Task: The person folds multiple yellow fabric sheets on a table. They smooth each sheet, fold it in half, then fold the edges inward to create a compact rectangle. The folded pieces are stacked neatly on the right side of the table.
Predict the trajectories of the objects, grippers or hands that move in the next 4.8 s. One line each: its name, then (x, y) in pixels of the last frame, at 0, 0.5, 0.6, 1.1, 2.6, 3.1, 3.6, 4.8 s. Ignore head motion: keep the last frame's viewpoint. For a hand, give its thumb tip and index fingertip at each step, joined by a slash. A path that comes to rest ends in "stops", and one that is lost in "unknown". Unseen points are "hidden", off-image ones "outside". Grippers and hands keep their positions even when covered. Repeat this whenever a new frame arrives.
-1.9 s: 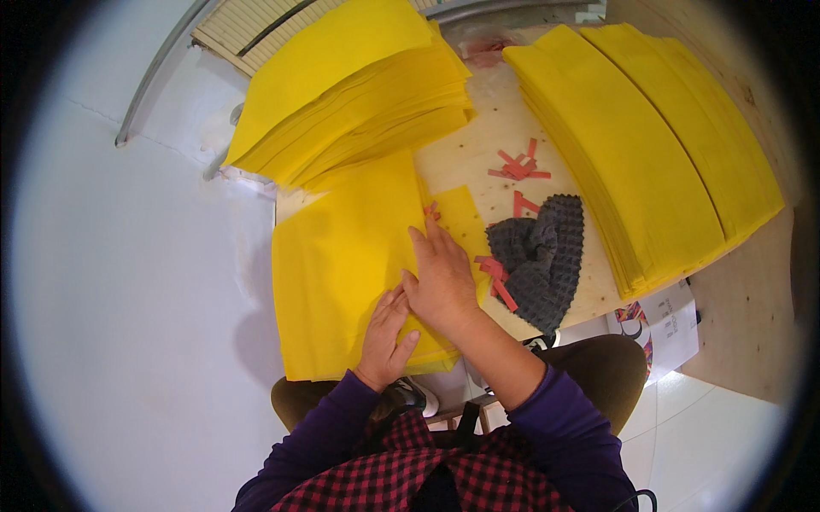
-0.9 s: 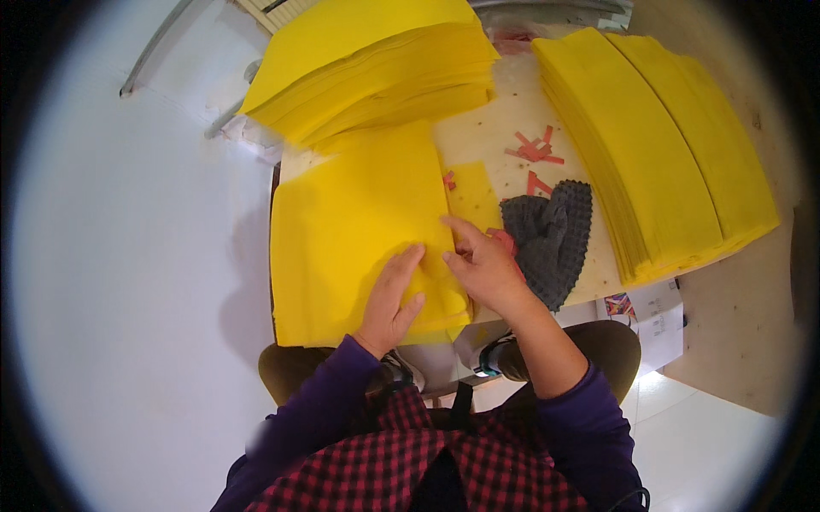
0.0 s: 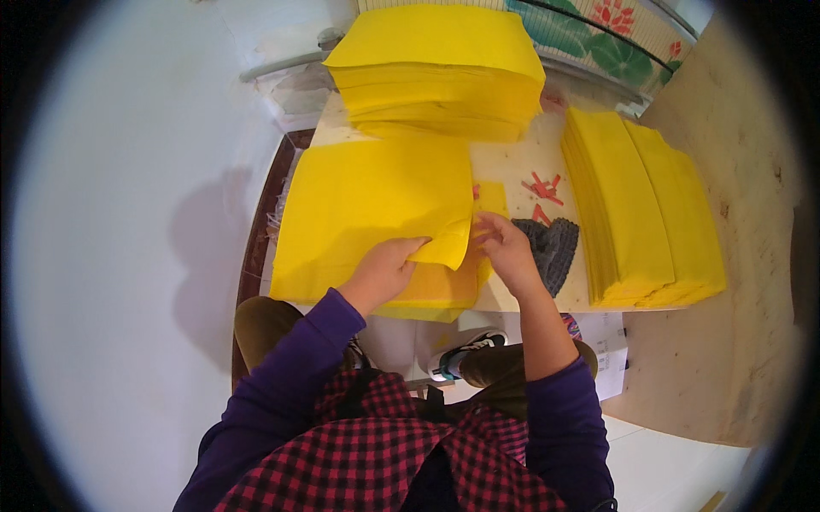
yellow fabric sheet: (378, 211) (372, 211) (372, 212) (370, 205) (366, 199) stops
left hand: (412, 263)/(425, 240) (408, 276)/(416, 244) (388, 284)/(393, 250) (302, 282)/(302, 254) (294, 233)/(300, 231) (294, 231)/(300, 229) (299, 237)/(301, 229) (284, 223)/(297, 225)
right hand: (478, 240)/(476, 215) (456, 251)/(446, 236) (460, 252)/(449, 237) (472, 251)/(456, 233) (477, 228)/(477, 219) stops

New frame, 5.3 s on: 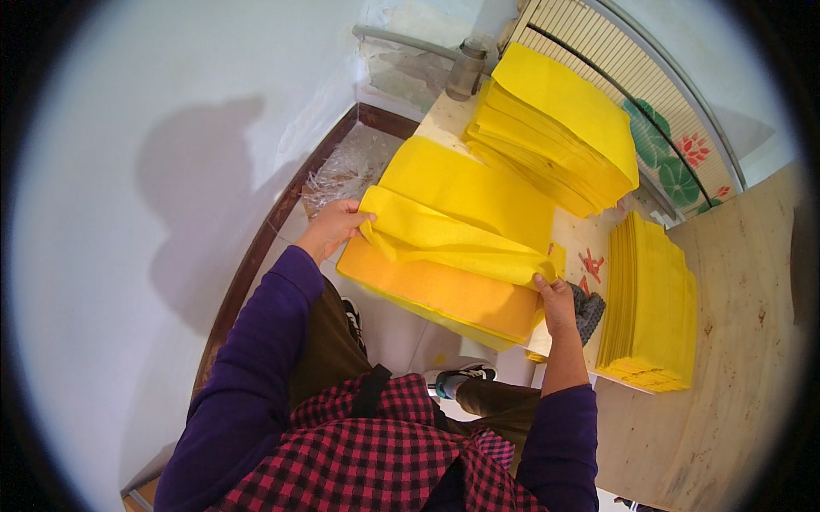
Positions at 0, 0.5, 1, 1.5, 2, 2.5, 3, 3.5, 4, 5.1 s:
yellow fabric sheet: hidden hidden (426, 256) (426, 257) (430, 259) (433, 265) (437, 284) stops
right hand: (536, 275)/(534, 268) (535, 277)/(533, 269) (536, 276)/(534, 269) (535, 278)/(534, 270) (535, 279)/(535, 270) (557, 276)/(533, 274) (539, 290)/(529, 276) (528, 285)/(526, 278) (527, 287)/(525, 277) (525, 296)/(522, 282)

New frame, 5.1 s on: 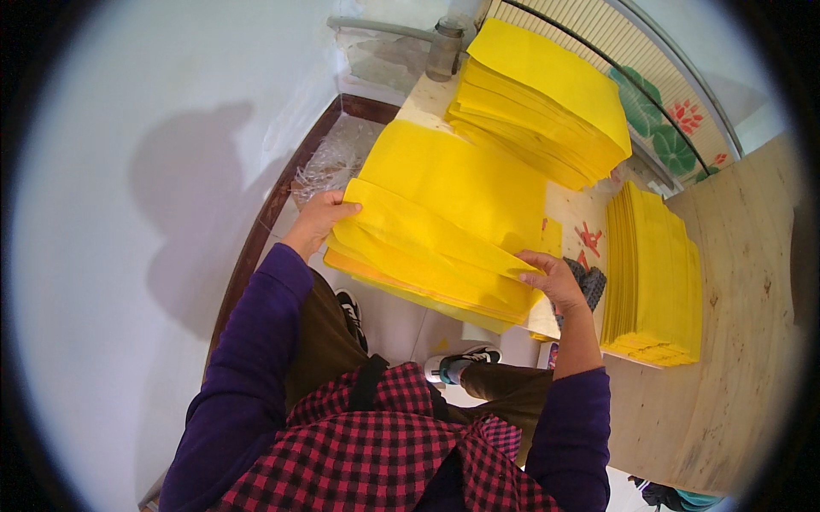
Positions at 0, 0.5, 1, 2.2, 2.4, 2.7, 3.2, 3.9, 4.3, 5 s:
left hand: (360, 206)/(366, 202) (348, 189)/(350, 199) (352, 192)/(355, 193) (356, 191)/(355, 168) (354, 185)/(354, 167) (353, 186)/(354, 174) (351, 188)/(354, 176) (354, 185)/(358, 172) (353, 190)/(358, 178) (355, 191)/(359, 179)
right hand: (521, 275)/(518, 260) (525, 260)/(523, 253) (528, 245)/(526, 243) (529, 234)/(536, 226) (530, 235)/(533, 228) (530, 234)/(532, 227) (529, 239)/(533, 232) stops

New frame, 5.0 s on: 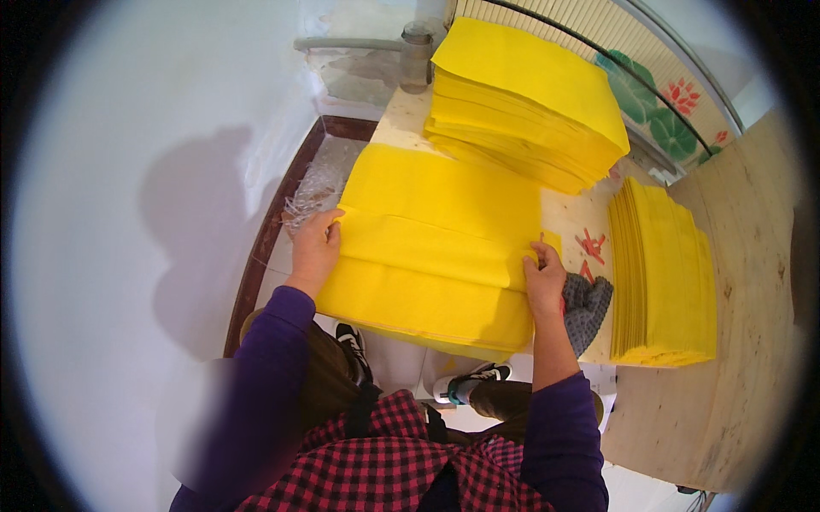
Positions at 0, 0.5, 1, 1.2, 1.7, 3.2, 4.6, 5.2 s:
left hand: (335, 226)/(339, 213) (337, 225)/(341, 215) (334, 228)/(338, 218) (334, 230)/(338, 219) (333, 232)/(337, 219) (380, 249)/(358, 215) (373, 247)/(365, 211) (478, 284)/(487, 255)
right hand: (525, 259)/(532, 245) (509, 259)/(530, 232) (405, 284)/(432, 243) (406, 284)/(434, 243) unknown

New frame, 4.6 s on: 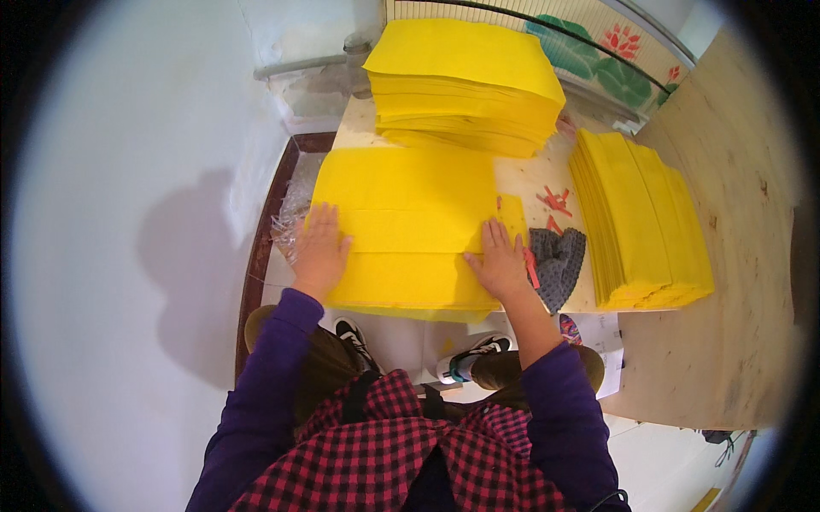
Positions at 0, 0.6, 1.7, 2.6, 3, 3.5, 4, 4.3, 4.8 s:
yellow fabric sheet: (406, 209) (405, 208) (403, 204) (397, 238) (405, 237) (402, 235) stops
left hand: (347, 239)/(335, 209) (447, 255)/(451, 227) (361, 241)/(382, 237) (311, 282)/(314, 273) (295, 277)/(295, 273) (299, 277)/(298, 271) (298, 270)/(292, 256) (298, 274)/(295, 262) (300, 250)/(299, 246)
right hand: (467, 255)/(488, 223) (490, 250)/(486, 240) (490, 242)/(480, 234) (501, 293)/(492, 273) (511, 287)/(522, 265) (509, 286)/(520, 264) (467, 292)/(444, 294) (499, 280)/(483, 277) (511, 254)/(500, 253)

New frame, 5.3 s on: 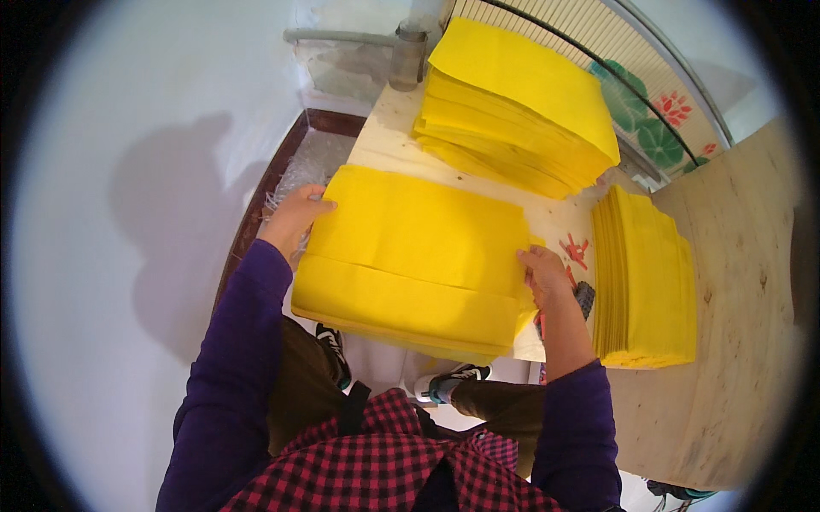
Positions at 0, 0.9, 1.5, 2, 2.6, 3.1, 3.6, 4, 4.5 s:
yellow fabric sheet: (418, 253) (420, 255) (420, 258) (414, 273) (407, 280) (409, 281) (414, 281) stops
left hand: (332, 204)/(329, 194) (332, 207)/(339, 193) (328, 211)/(334, 199) (318, 232)/(319, 226) (308, 245)/(318, 242) (334, 232)/(343, 216) (398, 269)/(397, 234) (393, 268)/(390, 232) (392, 272)/(390, 238)
right hand: (519, 250)/(515, 251) (513, 249)/(511, 239) (517, 250)/(519, 244) (516, 276)/(518, 272) (513, 284)/(514, 282) (511, 283)/(513, 280) (525, 288)/(530, 263) (550, 288)/(539, 268) (536, 283)/(528, 267)

